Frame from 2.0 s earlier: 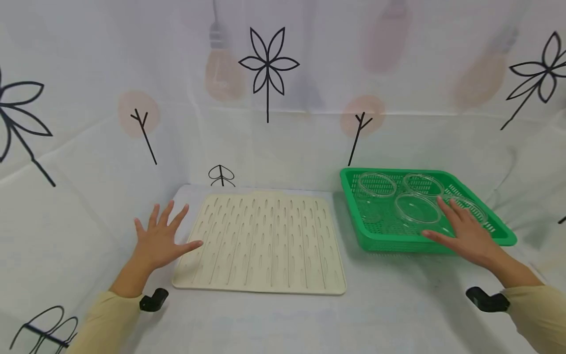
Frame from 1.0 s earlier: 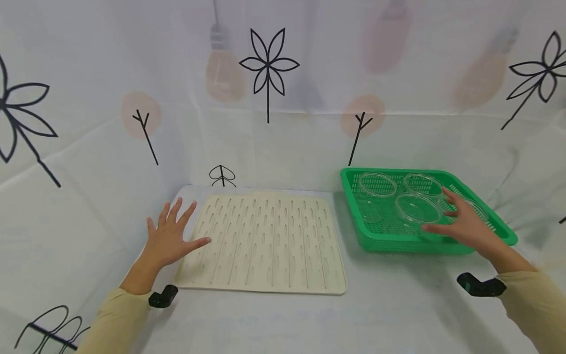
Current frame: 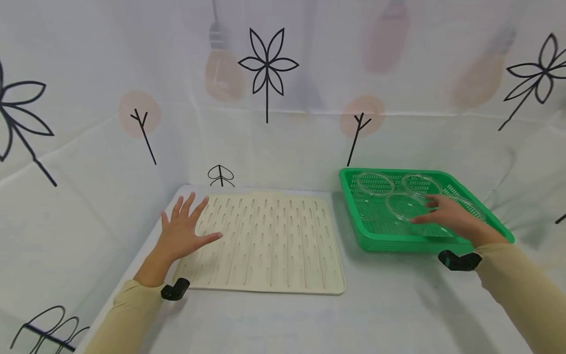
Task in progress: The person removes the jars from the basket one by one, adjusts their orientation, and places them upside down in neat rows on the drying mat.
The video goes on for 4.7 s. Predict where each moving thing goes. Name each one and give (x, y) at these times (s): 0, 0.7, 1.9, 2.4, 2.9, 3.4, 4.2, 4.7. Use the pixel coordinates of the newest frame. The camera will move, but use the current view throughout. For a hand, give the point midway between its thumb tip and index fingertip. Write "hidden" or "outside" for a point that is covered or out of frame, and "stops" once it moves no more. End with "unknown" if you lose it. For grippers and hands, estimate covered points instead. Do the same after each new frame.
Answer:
clear plastic jar: (406, 216) (400, 215) (399, 204) (394, 196) (383, 189) (372, 184) (347, 185) (330, 185)
right hand: (427, 208) (418, 207) (418, 187) (408, 177) (391, 170) (374, 168) (348, 172) (332, 177)

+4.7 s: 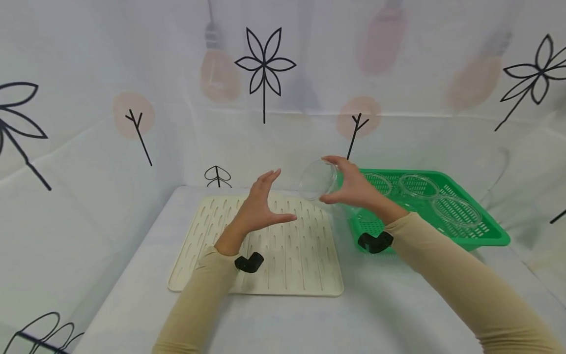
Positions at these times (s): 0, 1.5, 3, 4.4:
clear plastic jar: (327, 187) (306, 200) (304, 191) (307, 191)
left hand: (295, 194) (303, 198) (287, 192) (296, 207)
right hand: (329, 178) (312, 189) (325, 211) (333, 192)

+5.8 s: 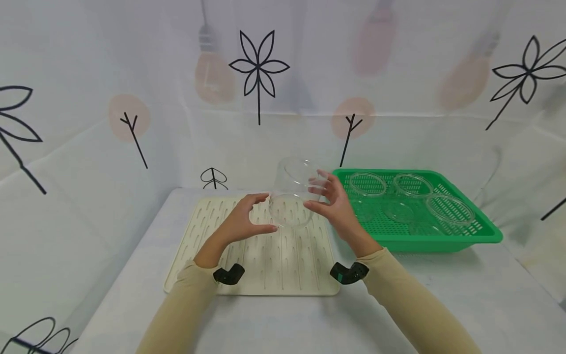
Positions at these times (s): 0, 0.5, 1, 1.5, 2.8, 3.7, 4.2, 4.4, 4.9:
clear plastic jar: (295, 192) (294, 190) (289, 190) (277, 193) (245, 196) (230, 202) stops
left hand: (280, 212) (258, 220) (240, 236) (216, 252) (193, 275) stops
right hand: (320, 186) (318, 185) (311, 187) (296, 191) (261, 192) (245, 195) (250, 194) (254, 194) (267, 195)

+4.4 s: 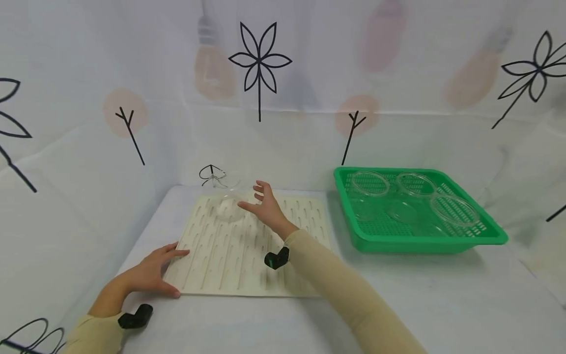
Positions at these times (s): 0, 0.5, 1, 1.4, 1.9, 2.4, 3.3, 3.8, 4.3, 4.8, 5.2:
right hand: (255, 192) (267, 192) (284, 190) (298, 186) (321, 180) (343, 175) (378, 161) (390, 163) (392, 172) (387, 193) (379, 190)

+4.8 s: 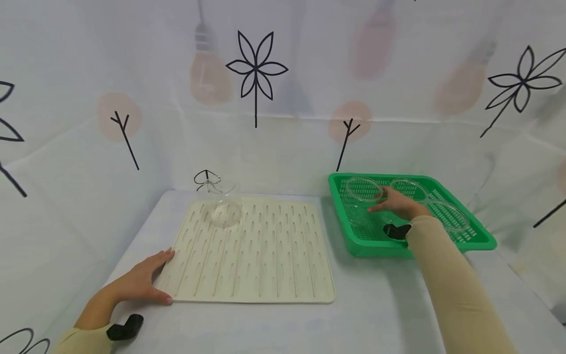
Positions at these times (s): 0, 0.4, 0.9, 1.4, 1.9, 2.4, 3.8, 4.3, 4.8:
clear plastic jar: (362, 203) (357, 201) (356, 194) (358, 191) (358, 191) (354, 193) (339, 193) (331, 194) (320, 196)
right hand: (381, 198) (373, 196) (374, 189) (374, 183) (371, 183) (365, 185) (348, 187) (339, 189) (325, 192)

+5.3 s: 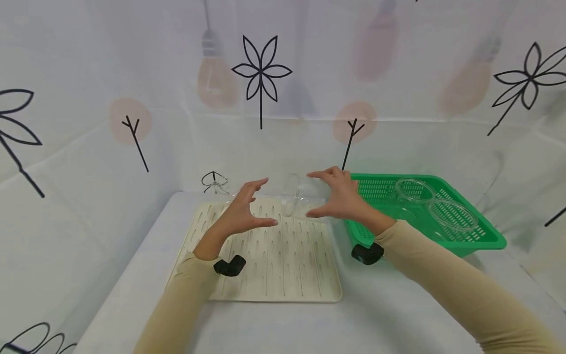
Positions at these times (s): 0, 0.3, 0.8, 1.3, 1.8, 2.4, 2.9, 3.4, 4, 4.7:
clear plastic jar: (311, 198) (307, 199) (302, 201) (302, 200) (298, 201) (300, 198) (299, 196) stops
left hand: (280, 201) (287, 200) (292, 202) (288, 202) (281, 200) (281, 199) (281, 199) (285, 208) (290, 217) (280, 215)
right hand: (315, 195) (309, 198) (306, 202) (312, 191) (322, 187) (326, 206) (319, 214) (327, 205) (321, 198) (320, 193)

